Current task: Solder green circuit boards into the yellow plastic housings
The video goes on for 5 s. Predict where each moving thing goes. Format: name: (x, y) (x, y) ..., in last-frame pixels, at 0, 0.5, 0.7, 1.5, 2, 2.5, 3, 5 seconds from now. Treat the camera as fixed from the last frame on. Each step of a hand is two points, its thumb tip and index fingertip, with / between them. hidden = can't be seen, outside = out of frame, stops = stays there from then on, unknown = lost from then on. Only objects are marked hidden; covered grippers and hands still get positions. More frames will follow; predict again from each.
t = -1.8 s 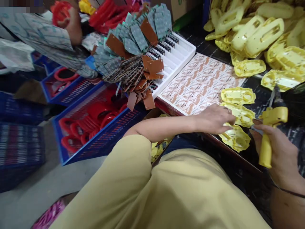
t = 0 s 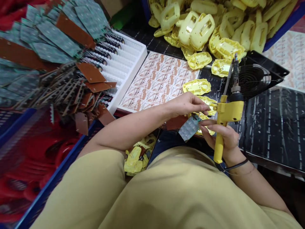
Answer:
yellow soldering gun: (224, 118) (224, 108) (235, 112) (247, 127) (256, 128) (251, 130) (252, 131) hidden
green circuit board: (190, 128) hidden hidden hidden hidden hidden hidden (185, 105)
yellow plastic housing: (197, 87) (197, 87) (197, 87) (197, 87) (197, 87) (197, 87) (197, 87) (207, 88)
left hand: (210, 109)/(207, 114) (198, 103)/(201, 106) (198, 104)/(202, 108) (199, 104)/(200, 107) (198, 104)/(201, 106) (200, 104)/(201, 106) (200, 100)/(203, 102) (199, 83)/(201, 86)
right hand: (201, 129)/(204, 132) (211, 115)/(211, 111) (219, 118)/(217, 117) (237, 127)/(243, 126) (243, 128)/(246, 127) (241, 129)/(251, 123) (241, 131)/(250, 127) unknown

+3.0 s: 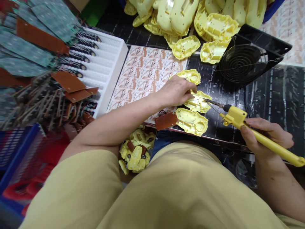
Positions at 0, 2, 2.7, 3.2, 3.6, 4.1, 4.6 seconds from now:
yellow soldering gun: (245, 126) hidden hidden (191, 71) (219, 91) (227, 107) (222, 101)
brown-backed circuit board: hidden hidden hidden (97, 59) (183, 102) (190, 102) (185, 103)
yellow plastic housing: (188, 77) (196, 79) (192, 82) stops
left hand: (189, 95)/(194, 96) (187, 75)/(192, 77) (87, 82)/(53, 70) (55, 33)/(75, 38) (177, 98)/(179, 85) (182, 78)/(177, 83) (185, 73)/(180, 79)

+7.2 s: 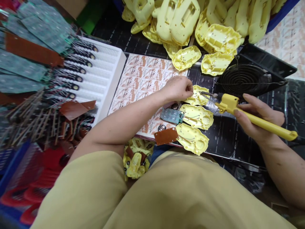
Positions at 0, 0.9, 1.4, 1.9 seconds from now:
yellow soldering gun: (241, 111) (241, 108) (252, 114) (265, 122)
right hand: (231, 112)/(237, 98) (229, 112)/(234, 109) unknown

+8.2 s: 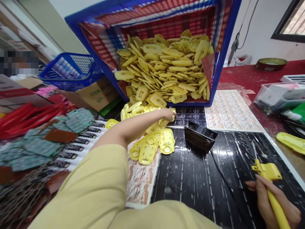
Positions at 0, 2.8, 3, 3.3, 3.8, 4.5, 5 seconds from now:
yellow soldering gun: (268, 184) hidden hidden (264, 183) (267, 184) (270, 187) (276, 187)
bunch of yellow plastic housings: hidden (205, 123) (205, 123) (205, 123) (210, 126) (176, 127) (169, 136)
yellow plastic housing cover: hidden (198, 100) (201, 105) (178, 102) hidden hidden hidden
left hand: (175, 121)/(174, 116) (193, 102)/(195, 98) (208, 113)/(210, 106) (184, 118)/(188, 114) (215, 131)/(220, 122) (170, 131)/(180, 123) (153, 141)/(165, 135)

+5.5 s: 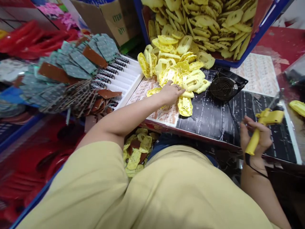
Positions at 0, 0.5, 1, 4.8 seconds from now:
yellow soldering gun: (261, 126) (192, 111) (228, 123) (257, 145)
yellow plastic housing: (185, 106) (186, 108) (212, 120) (200, 124)
yellow plastic housing: hidden (187, 85) (186, 112) (193, 103)
left hand: (176, 99)/(184, 93) (177, 81)/(183, 78) (182, 111)/(183, 103) (194, 117)/(196, 119)
right hand: (238, 125)/(246, 125) (182, 118)/(183, 113) (213, 131)/(215, 124) (260, 147)/(262, 133)

